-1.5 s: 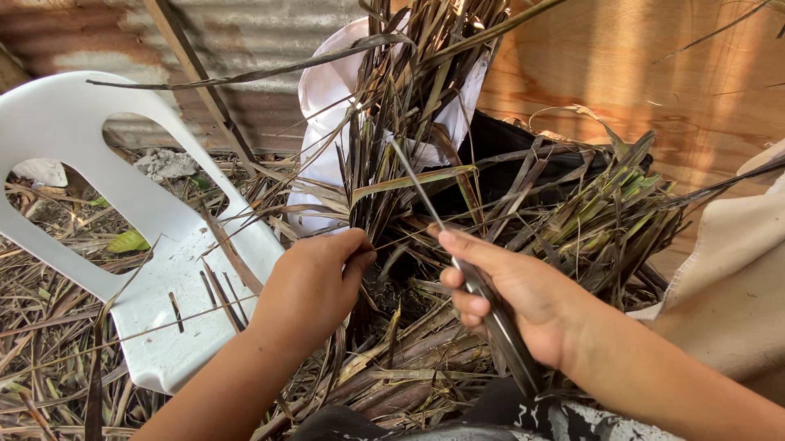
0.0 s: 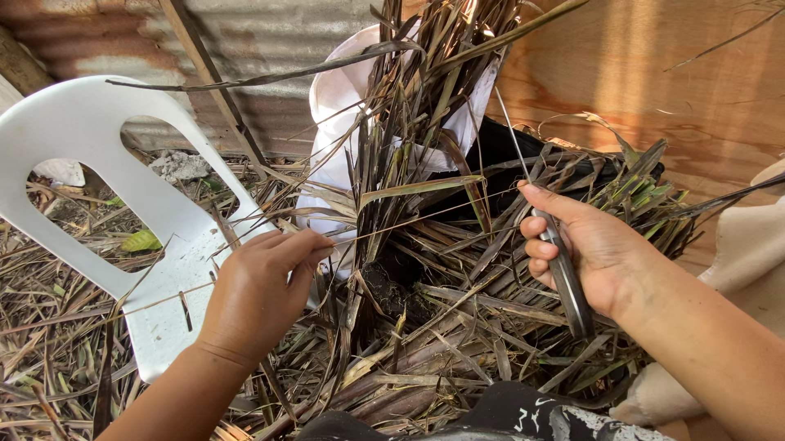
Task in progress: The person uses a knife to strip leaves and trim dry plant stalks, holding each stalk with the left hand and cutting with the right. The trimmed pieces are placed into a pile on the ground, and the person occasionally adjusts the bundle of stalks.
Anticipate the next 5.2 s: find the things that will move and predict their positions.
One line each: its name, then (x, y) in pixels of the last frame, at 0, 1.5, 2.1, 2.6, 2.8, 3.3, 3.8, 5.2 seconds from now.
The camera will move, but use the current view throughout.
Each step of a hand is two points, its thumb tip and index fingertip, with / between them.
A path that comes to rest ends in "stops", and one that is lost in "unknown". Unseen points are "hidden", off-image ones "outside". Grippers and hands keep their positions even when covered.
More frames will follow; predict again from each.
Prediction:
knife with dark handle: (542, 218) (577, 215) (489, 239) (590, 185) (590, 209) (639, 233) outside outside
thin stripped leaf midrib: (343, 241) (346, 232) (333, 233) (468, 220) (518, 191) (439, 224) (495, 216) outside
left hand: (317, 257)/(324, 247) (312, 249)/(316, 245) (443, 216)/(448, 211) (482, 203)/(492, 202) (507, 198)/(512, 190) (548, 205)/(555, 204) (321, 212)/(328, 206) (596, 99)/(620, 117)
right hand: (527, 184)/(536, 202) (580, 180)/(543, 187) (474, 220)/(460, 222) (590, 151)/(548, 144) (575, 202)/(559, 194) (636, 200)/(618, 189) outside outside

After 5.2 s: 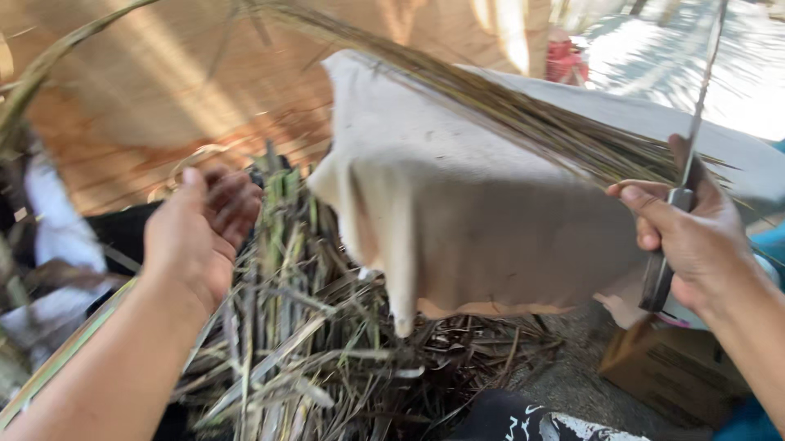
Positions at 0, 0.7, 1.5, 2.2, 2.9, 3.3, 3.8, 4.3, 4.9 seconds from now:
knife with dark handle: (684, 184) (575, 90) (359, 98) (399, 116) (414, 140) (277, 175) (315, 66) (413, 95) (296, 118)
thin stripped leaf midrib: (515, 137) (465, 109) (444, 81) (444, 81) (444, 81) hidden hidden hidden hidden
long green palm leaflet with dark side: hidden hidden hidden hidden (222, 283) (232, 248) (277, 140) (254, 73) (232, 186)
narrow green palm leaflet: hidden hidden hidden hidden (235, 290) (263, 274) (305, 173) (286, 84) (273, 169)
left hand: (185, 175)/(219, 176) (259, 278)/(284, 276) (260, 189)/(249, 192) (204, 248)/(212, 251) (224, 180)/(223, 188) (194, 127)/(210, 137) (289, 270)/(281, 263) (257, 51)/(261, 81) (222, 196)/(236, 205)
right hand: (631, 194)/(666, 139) (533, 109)/(567, 65) (351, 130)/(364, 67) (378, 134)/(384, 70) (397, 167)/(418, 107) (240, 203)/(268, 154) (265, 86)/(297, 70) (370, 73)/(377, 85) (250, 125)/(280, 116)

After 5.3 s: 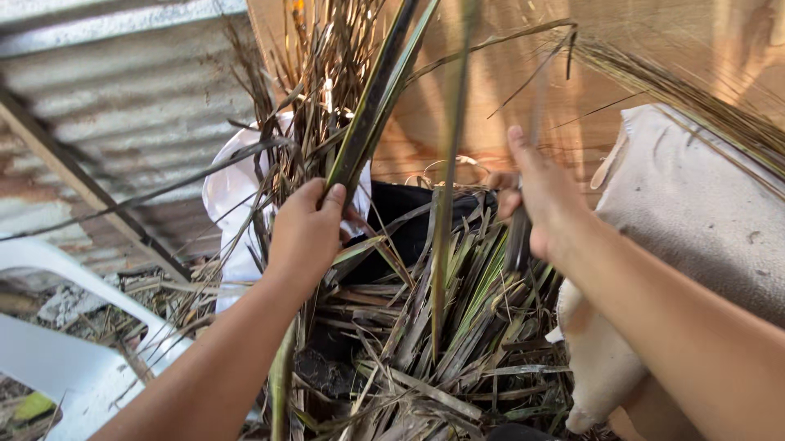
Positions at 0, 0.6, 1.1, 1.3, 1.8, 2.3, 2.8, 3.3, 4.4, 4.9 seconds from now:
knife with dark handle: (527, 172) (408, 227) (469, 358) (525, 402) (399, 316) (424, 260) (373, 271) (321, 377) (461, 305) (405, 278)
long green palm leaflet with dark side: (337, 190) (341, 245) (245, 276) (230, 275) (265, 260) (303, 259) (341, 282) (362, 225) (310, 253) (302, 244)
narrow green palm leaflet: (446, 196) (446, 196) (446, 196) (446, 196) (446, 196) (388, 294) (286, 315) (321, 372) (297, 353) (297, 353)
left hand: (339, 191)/(342, 208) (348, 219)/(353, 236) (245, 252)/(262, 267) (231, 255)/(247, 273) (266, 268)/(271, 281) (292, 277)/(299, 269) (367, 257)/(364, 294) (370, 262)/(374, 271) (284, 254)/(287, 281) (279, 260)/(281, 257)
right hand: (513, 140)/(506, 161) (359, 230)/(413, 205) (452, 378)/(447, 337) (511, 383)/(525, 399) (379, 346)/(393, 308) (386, 275)/(411, 261) (366, 294)/(398, 218) (208, 323)/(214, 272) (447, 324)/(446, 314) (388, 292)/(389, 294)

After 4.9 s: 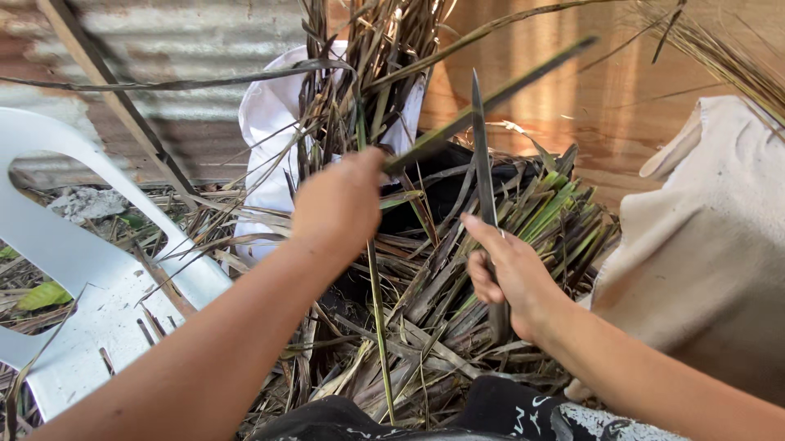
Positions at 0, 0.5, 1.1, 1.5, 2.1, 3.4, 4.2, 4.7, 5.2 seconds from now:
knife with dark handle: (488, 214) (498, 151) (425, 223) (504, 269) (511, 291) (517, 284) (455, 226) (524, 284) (505, 270)
long green palm leaflet with dark side: (399, 162) (339, 225) (318, 202) (319, 224) (343, 174) (329, 165) hidden hidden hidden
narrow green palm leaflet: (373, 263) (373, 263) (373, 263) (349, 247) (378, 144) (328, 177) hidden hidden hidden
broad dark brown palm leaflet: hidden hidden hidden hidden hidden hidden (301, 207) (313, 191) (321, 171)
left hand: (377, 172)/(375, 172) (243, 296)/(238, 290) (311, 245)/(303, 240) (341, 216)/(335, 225) (340, 186)/(332, 186) (345, 159)/(337, 165) (294, 169)/(301, 137) (330, 162)/(320, 170) (335, 126)/(339, 135)
right hand: (474, 222)/(463, 230) (456, 148)/(449, 154) (386, 230)/(405, 220) (469, 274)/(490, 257) (479, 297)/(493, 280) (490, 281)/(504, 272) (430, 232)/(440, 222) (496, 282)/(513, 274) (479, 271)/(493, 265)

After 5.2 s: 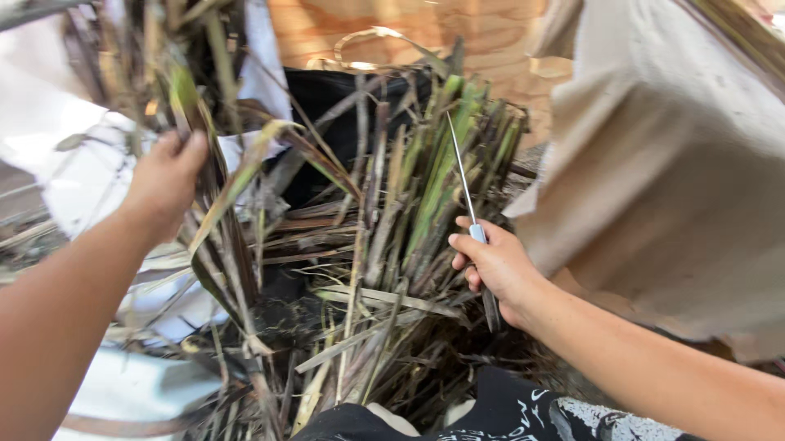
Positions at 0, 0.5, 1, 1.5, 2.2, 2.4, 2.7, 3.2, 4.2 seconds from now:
knife with dark handle: (476, 229) (335, 138) (494, 56) (597, 43) (560, 26) (478, 76) (402, 93) (400, 132) (494, 67)
broad dark brown palm leaflet: (215, 202) (271, 204) (413, 109) (442, 74) (372, 186) (324, 232) (300, 215) (307, 227) (316, 257)
left hand: (205, 139)/(213, 147) (273, 76)/(290, 92) (355, 208)/(343, 189) (432, 76)/(419, 99) (364, 238)/(345, 304) (342, 316)/(302, 297) (311, 222)/(324, 240) (289, 220)/(325, 237) outside
right hand: (455, 242)/(458, 227) (294, 179)/(310, 151) (429, 47)/(444, 56) (568, 1)/(574, 17) (508, 31)/(533, 27) (430, 90)/(459, 82) (374, 102)/(377, 104) (346, 158)/(372, 153) (454, 81)/(468, 78)

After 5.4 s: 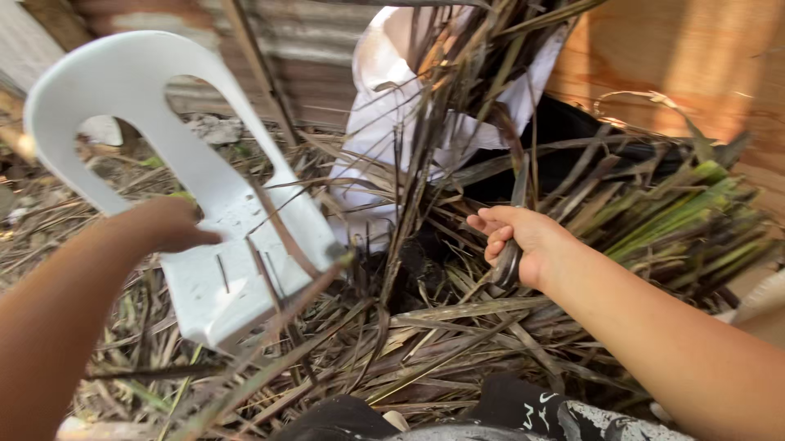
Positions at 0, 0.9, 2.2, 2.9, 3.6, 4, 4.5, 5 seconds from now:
knife with dark handle: (518, 208) (608, 277) outside (631, 236) (565, 219) (518, 201) (470, 245) (546, 254)
olive-brown palm leaflet: hidden (389, 137) (537, 190) (438, 199) (465, 169) (507, 177) (475, 228) (416, 269)
left hand: (221, 244)/(198, 227) (414, 102)/(408, 102) (530, 206)/(552, 177) (429, 210)/(429, 198) (464, 176)/(475, 189) (488, 184)/(493, 200) (441, 243)/(435, 267) (371, 275)/(362, 302)
right hand: (487, 211)/(489, 216) (563, 268)/(564, 272) outside (641, 212)/(600, 222) (603, 206)/(524, 202) (539, 180)/(516, 225) (502, 262)/(494, 246) (545, 281)/(553, 262)

